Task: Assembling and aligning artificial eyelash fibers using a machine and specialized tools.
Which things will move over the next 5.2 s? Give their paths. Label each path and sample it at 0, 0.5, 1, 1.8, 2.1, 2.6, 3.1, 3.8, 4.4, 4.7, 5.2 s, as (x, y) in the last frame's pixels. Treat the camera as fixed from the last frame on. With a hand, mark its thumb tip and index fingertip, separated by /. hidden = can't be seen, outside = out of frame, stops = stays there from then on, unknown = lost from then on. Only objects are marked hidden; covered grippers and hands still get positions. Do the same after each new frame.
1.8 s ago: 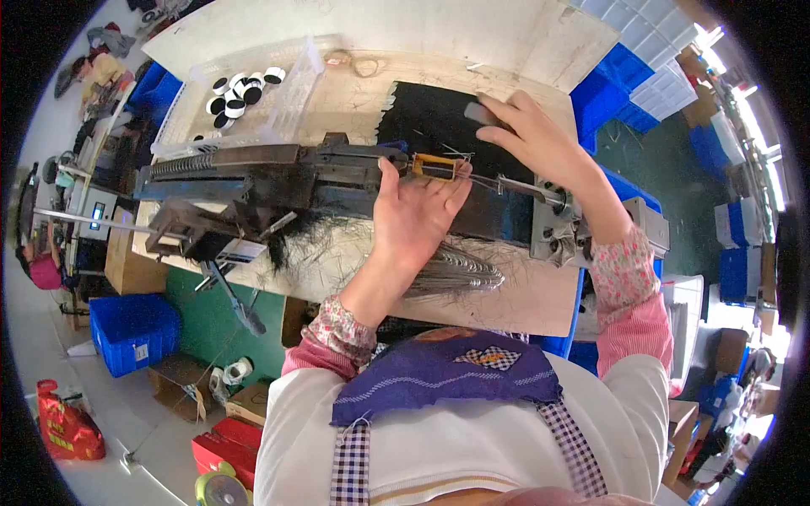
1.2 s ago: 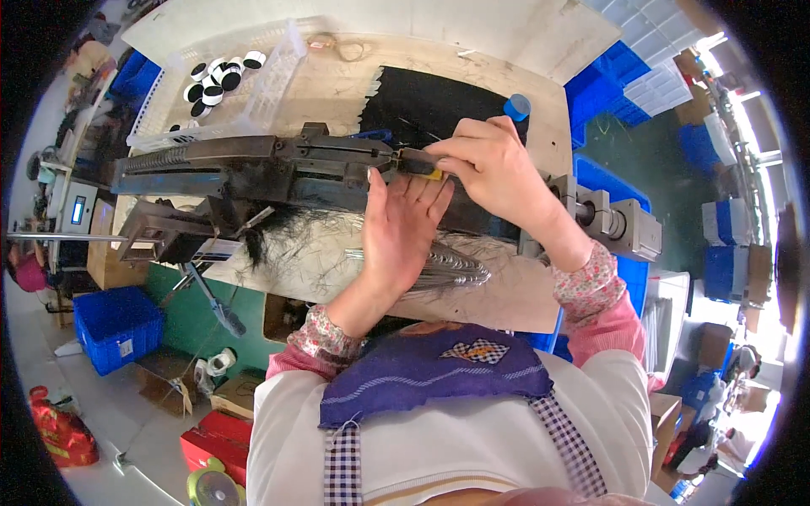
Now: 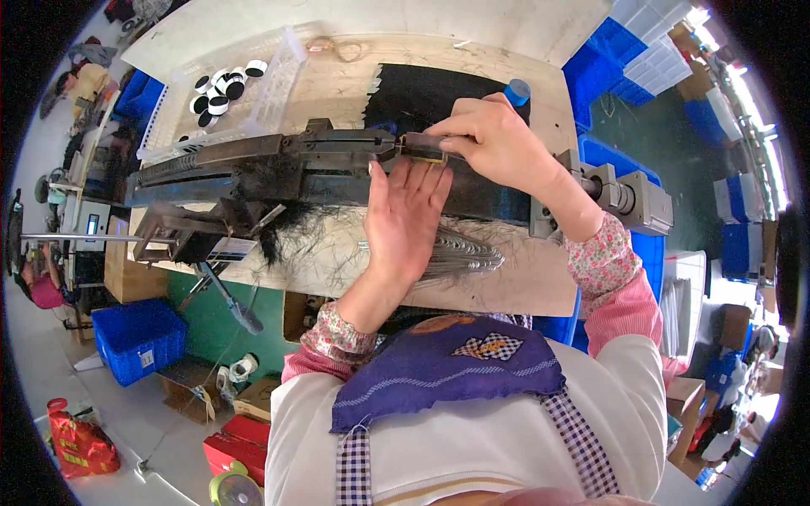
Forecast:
small yellow fiber holder: (421, 152) (424, 153) (422, 147) (434, 161) (467, 193) (463, 201) stops
flat gray metal plate: (424, 142) (423, 144) (440, 121) (461, 246) (464, 274) (483, 260) (515, 235) (468, 171) (466, 151) (430, 143) (403, 145)
silver clamp lever: hidden hidden hidden hidden (405, 215) (405, 215) (405, 215) (314, 203) (312, 210) (312, 210) (384, 208)
blue-gray lever handle: (244, 315) (244, 315) (244, 315) (244, 315) (244, 315) (193, 329) (239, 322) stops
thin wire brush stem: hidden hidden hidden hidden hidden (488, 241) hidden hidden (455, 157) (433, 151) (400, 147)
left hand: (368, 160)/(423, 145) (368, 154)/(424, 147) (370, 150)/(427, 144) (404, 161)/(426, 158) (443, 210)/(453, 202) (202, 327)/(164, 333) (445, 274)/(445, 270) (266, 238)/(294, 226) (435, 162)/(430, 162) (366, 188)/(369, 175) (402, 207)/(394, 199)
right hand: (448, 145)/(434, 136) (449, 147)/(435, 138) (460, 131)/(456, 113) (480, 220)/(474, 197) (478, 271)/(472, 262) (504, 245)/(503, 229) (482, 236)/(484, 219) (492, 171)/(490, 164) (468, 162)/(466, 146) (424, 150)/(422, 134) (404, 152)/(402, 140)

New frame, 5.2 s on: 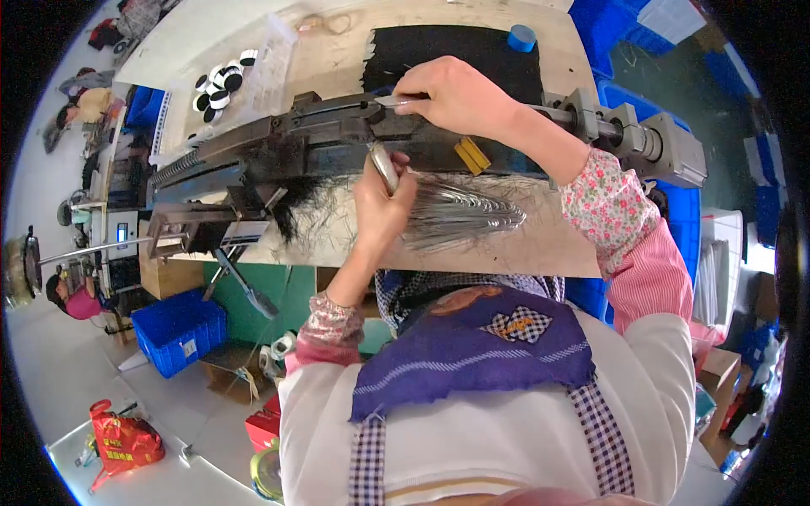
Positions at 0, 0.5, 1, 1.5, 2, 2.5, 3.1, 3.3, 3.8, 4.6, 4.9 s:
small yellow fiber holder: (472, 154) (479, 140) (522, 202) (577, 162) (508, 124) (443, 98) (423, 102) (418, 108) (420, 102) stops
flat gray metal plate: (400, 101) (471, 140) (542, 190) (607, 145) (529, 93) (454, 61) (437, 87) (412, 96) (421, 92) stops
thin wire brush stem: (380, 100) (414, 110) stops
left hand: (409, 165)/(400, 157) (268, 197)/(290, 196) (331, 194)/(346, 195) (453, 106)/(466, 126) (442, 101)/(459, 116) (432, 97)/(473, 105) (362, 119)/(431, 98) (363, 120)/(425, 98) (367, 111)/(431, 96) (363, 112)/(424, 96) (367, 108)/(424, 91)
right hand: (402, 108)/(399, 96) (473, 131)/(490, 119) (522, 185)/(531, 180) (574, 138)/(573, 134) (451, 95)/(440, 86) (452, 85)/(437, 85) (463, 87)/(449, 78) (442, 97)/(427, 89) (463, 96)/(448, 88) (455, 94)/(438, 88) (454, 90)/(437, 86)

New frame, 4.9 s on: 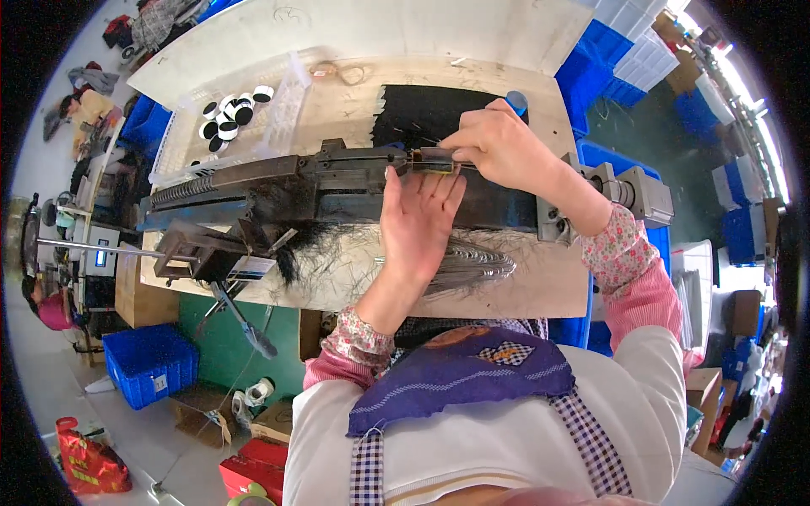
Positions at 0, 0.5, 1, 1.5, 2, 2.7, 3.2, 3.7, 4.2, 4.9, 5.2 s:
small yellow fiber holder: (433, 163) (432, 161) (413, 155) (456, 195) (464, 201) stops
flat gray metal plate: (437, 154) (452, 120) (470, 223) (477, 290) (487, 268) (463, 173) (452, 195) hidden hidden (406, 153) (416, 161)
silver clamp lever: (408, 226) (408, 226) (408, 226) (408, 226) (408, 226) (400, 224) (327, 203) (328, 212) (337, 209) (356, 205) (405, 216)
thin wire brush stem: (468, 169) (468, 169) (468, 169) (468, 169) (468, 169) (452, 152) (447, 160) hidden hidden hidden hidden
thin wire brush stem: hidden hidden hidden hidden (491, 271) hidden hidden hidden hidden (417, 154) (425, 159)
left hand: (388, 166)/(437, 155) (381, 173)/(432, 165) (383, 162)/(425, 167) (442, 229)/(452, 212) (244, 271)/(218, 262) (386, 246)/(396, 257) (295, 230)/(302, 221) (489, 190)/(477, 192) (395, 153)/(379, 144) (324, 172)/(363, 189) (424, 218)/(411, 210)
right hand: (463, 156)/(448, 151) (467, 134)/(458, 122) (449, 174)/(440, 157) (494, 283)/(485, 276) (488, 279)/(487, 266) (482, 183)/(477, 171) (477, 195)/(475, 189) (474, 186)/(477, 169) (418, 163)/(416, 153) stops

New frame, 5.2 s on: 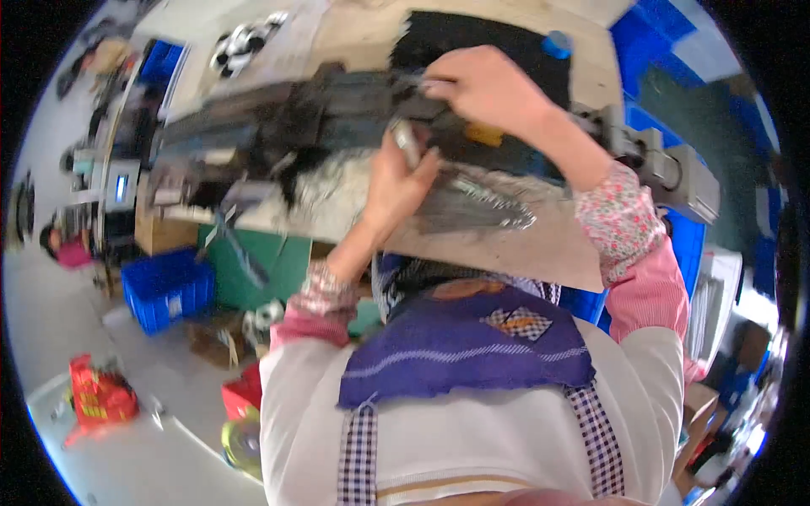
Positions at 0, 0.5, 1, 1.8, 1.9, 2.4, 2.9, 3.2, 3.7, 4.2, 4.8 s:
small yellow fiber holder: (483, 133) (484, 123) (525, 223) (476, 96) (472, 92) (441, 94) (444, 90) (448, 93) (448, 86) (448, 90) (450, 100)
flat gray metal plate: (430, 85) hidden hidden (476, 57) (479, 57) (450, 86) (452, 80) (454, 83) (466, 70) (469, 62) hidden
thin wire brush stem: (430, 80) (445, 91) stops
left hand: (437, 149)/(423, 139) (273, 169)/(293, 167) (512, 115)/(515, 139) (446, 88)/(468, 110) (450, 85)/(488, 104) (397, 89)/(473, 85) (392, 85)/(459, 80) (391, 83)/(461, 81) (397, 88)/(462, 84) (396, 91)/(459, 84) (425, 89)/(455, 90)
right hand: (438, 91)/(433, 83) (485, 117)/(496, 109) (529, 214)/(534, 203) (472, 80)/(460, 74) (475, 76)/(465, 75) (483, 95)/(458, 67) (476, 87)/(467, 77) (478, 89)/(470, 78) (489, 72)/(484, 61) (492, 77)/(486, 61) (480, 113)/(477, 88)

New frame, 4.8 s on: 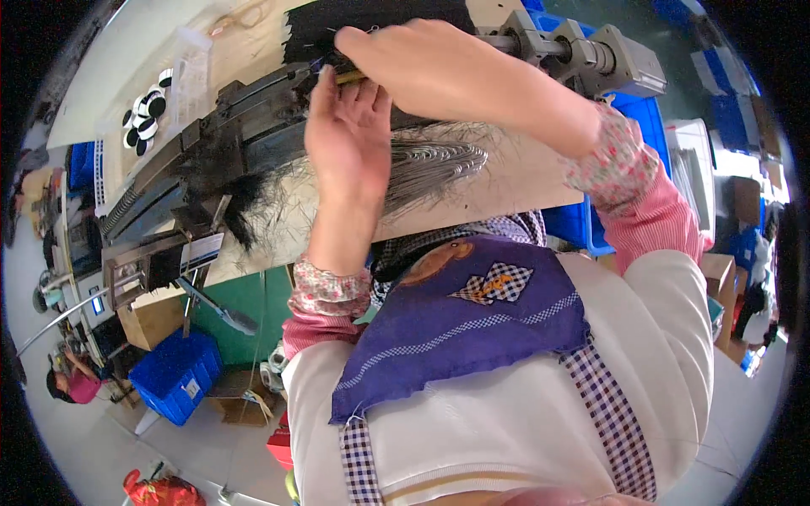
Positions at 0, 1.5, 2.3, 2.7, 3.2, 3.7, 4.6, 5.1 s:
small yellow fiber holder: (351, 76) (425, 94) (425, 94) (425, 94) (425, 94) (425, 94) (497, 168) (426, 111)
flat gray metal plate: hidden hidden hidden hidden (336, 55) (345, 83) hidden hidden
silver clamp lever: (321, 138) (321, 138) (321, 138) (321, 138) (230, 173) (329, 144) stops
thin wire brush stem: (327, 70) (327, 70) (349, 33) hidden hidden hidden hidden hidden
thin wire brush stem: hidden hidden hidden (406, 51) (307, 72) (335, 65) (389, 54) (389, 54)
left hand: (320, 76)/(351, 65) (320, 182)/(337, 178) (405, 165)/(399, 189) (383, 74)/(376, 79) (228, 150)/(261, 149) (364, 148)/(357, 154) (398, 62)/(413, 78) (351, 67)/(374, 78)
right hand: (385, 75)/(371, 52) (462, 36)/(453, 27) (383, 35)/(385, 26) (418, 56)/(407, 45) (331, 69)/(329, 60) (362, 78)/(337, 71) (507, 158)/(504, 144) (366, 54)/(353, 52)

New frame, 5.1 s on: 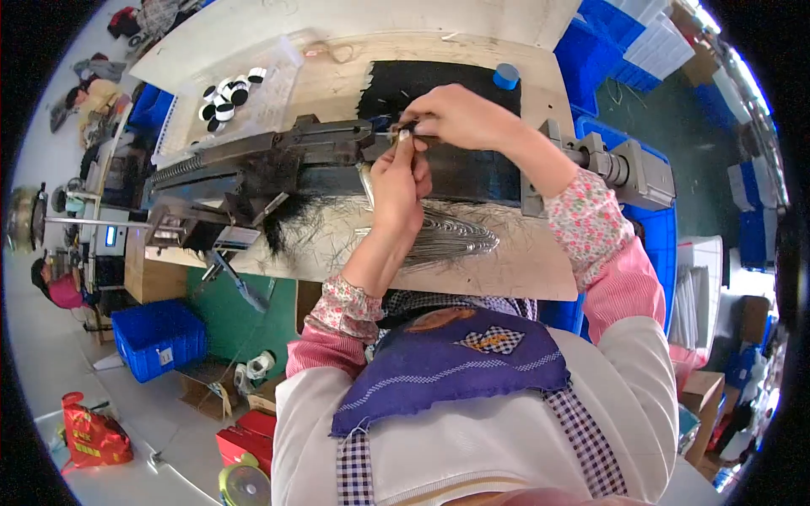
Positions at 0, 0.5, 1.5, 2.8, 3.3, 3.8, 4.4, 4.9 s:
small yellow fiber holder: (456, 188) (407, 132) (397, 125) (422, 213) (422, 213) (422, 213) (422, 213) hidden
flat gray metal plate: hidden (425, 82) (387, 142) (498, 247) (518, 239) (596, 164) (521, 189) (444, 134)
blue-gray lever handle: (252, 299) (252, 299) (252, 299) (252, 299) (211, 265) (225, 317) (242, 301) (242, 301)
thin wire brush stem: (383, 133) (383, 133) (383, 133) (383, 133) (383, 133) (383, 133) (383, 133) (411, 126)
thin wire brush stem: hidden hidden hidden hidden (474, 239) (518, 215) (469, 203) hidden
left hand: (406, 135)/(421, 149) (355, 134)/(426, 123) (346, 139)/(407, 126) (264, 260)/(291, 232) (204, 260)/(210, 224) (229, 306)/(188, 318) (411, 253)/(382, 196) (408, 193)/(425, 210)
right hand: (420, 127)/(411, 121) (427, 113)/(419, 101) (418, 142)/(402, 135) (494, 253)/(494, 242) (498, 244)/(507, 236) (570, 149)/(559, 157) (487, 183)/(483, 185) (462, 135)/(446, 121)

